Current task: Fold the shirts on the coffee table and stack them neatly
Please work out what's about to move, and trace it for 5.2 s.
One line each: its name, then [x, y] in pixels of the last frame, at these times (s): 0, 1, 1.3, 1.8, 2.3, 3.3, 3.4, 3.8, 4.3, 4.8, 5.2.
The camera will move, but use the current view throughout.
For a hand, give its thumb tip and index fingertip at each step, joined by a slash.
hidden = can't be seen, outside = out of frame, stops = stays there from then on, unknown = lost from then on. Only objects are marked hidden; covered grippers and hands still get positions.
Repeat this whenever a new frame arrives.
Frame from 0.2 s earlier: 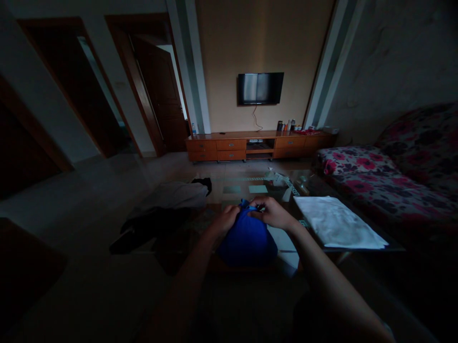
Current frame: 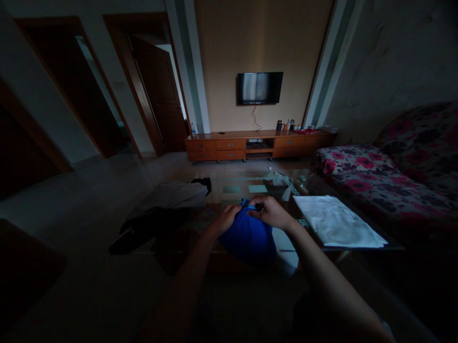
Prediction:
blue shirt: [248, 236] [229, 225] [241, 232] [238, 216] [249, 229] [246, 230] [246, 231] [246, 224] [245, 221] stops
left hand: [241, 207]/[243, 211] [230, 211]/[237, 206] [229, 205]/[232, 199] [224, 193]/[224, 191] [223, 200]/[223, 201] [230, 206]/[226, 207] [229, 206]/[227, 207] [228, 205]/[229, 201] [239, 226]/[235, 214] [242, 226]/[240, 215] [242, 227]/[240, 214]
right hand: [248, 213]/[248, 213] [241, 233]/[237, 203] [246, 232]/[240, 219] [268, 212]/[270, 211] [280, 200]/[287, 207] [259, 203]/[264, 205] [260, 203]/[264, 204] [259, 200]/[261, 195] [250, 222]/[256, 211] [244, 226]/[246, 214] [250, 225]/[256, 212]

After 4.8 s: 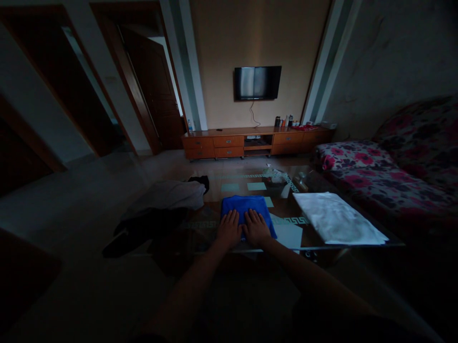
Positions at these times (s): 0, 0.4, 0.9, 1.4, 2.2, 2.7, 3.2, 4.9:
blue shirt: [245, 215] [245, 217] [245, 223] [247, 219] [245, 218] [242, 219] [247, 220] [255, 224]
left hand: [241, 226]/[239, 214] [241, 227]/[239, 213] [245, 229]/[244, 224] [240, 224]/[235, 219] [239, 224]/[238, 215] [236, 222]/[233, 212] [245, 229]/[240, 224] [241, 236]/[240, 224]
right hand: [243, 226]/[246, 214] [250, 225]/[256, 211] [260, 219]/[257, 211] [254, 218]/[257, 208] [244, 225]/[255, 214] [246, 223]/[253, 213] [252, 223]/[257, 210] [269, 214]/[266, 202]

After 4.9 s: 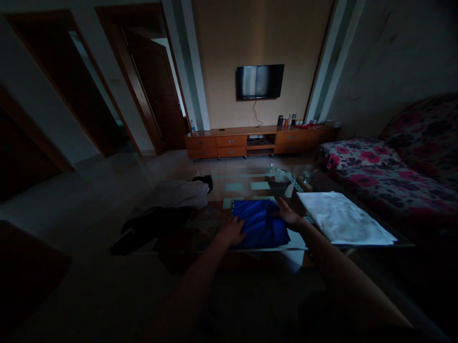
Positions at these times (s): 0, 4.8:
blue shirt: [259, 223] [334, 211]
right hand: [273, 213]/[270, 201] [346, 205]/[345, 200]

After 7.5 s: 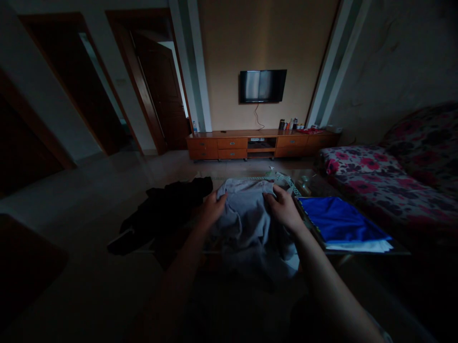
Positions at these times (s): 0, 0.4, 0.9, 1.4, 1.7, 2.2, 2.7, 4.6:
grey T-shirt: [249, 221] [243, 239] [238, 231] [240, 232] [241, 234] [245, 237] [239, 238] [239, 226]
left hand: [227, 193]/[227, 193] [248, 210]/[246, 201] [217, 188]/[215, 183] [211, 187]/[212, 183] [209, 188]/[210, 187] [209, 191]/[209, 197] [206, 191]/[205, 188] [132, 171]/[136, 179]
right hand: [265, 193]/[261, 191] [247, 209]/[240, 204] [269, 227]/[253, 208] [270, 209]/[274, 209] [267, 207]/[277, 206] [274, 211]/[277, 206] [284, 196]/[284, 199] [345, 154]/[346, 159]

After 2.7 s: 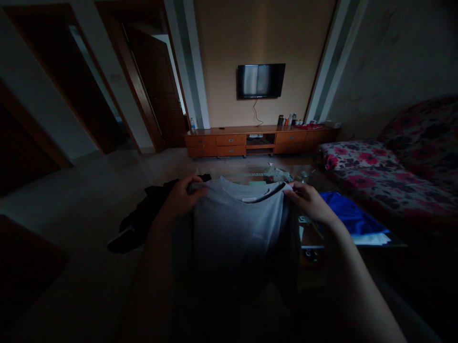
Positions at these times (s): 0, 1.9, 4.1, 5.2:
grey T-shirt: [240, 233] [241, 241] [248, 204] [245, 221]
left hand: [206, 188]/[204, 185] [128, 168]/[133, 177] [207, 164]/[201, 155] [221, 218]/[218, 209]
right hand: [284, 192]/[284, 194] [347, 148]/[347, 153] unknown

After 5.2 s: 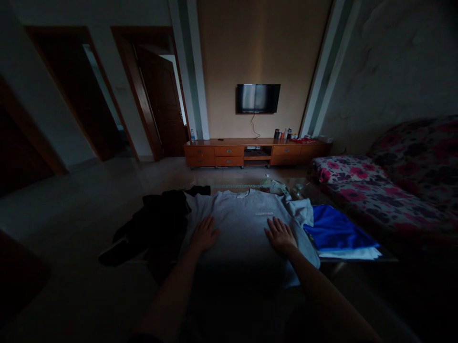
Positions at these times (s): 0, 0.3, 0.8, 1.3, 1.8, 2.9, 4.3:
left hand: [218, 230]/[215, 220] [201, 210]/[196, 204] [188, 210]/[188, 197] [203, 215]/[212, 200] [213, 241]/[218, 220] unknown

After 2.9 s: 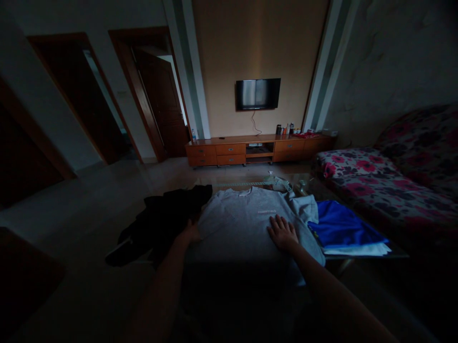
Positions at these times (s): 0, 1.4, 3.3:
right hand: [270, 228]/[272, 218] [313, 206]/[316, 197] [280, 226]/[279, 215]

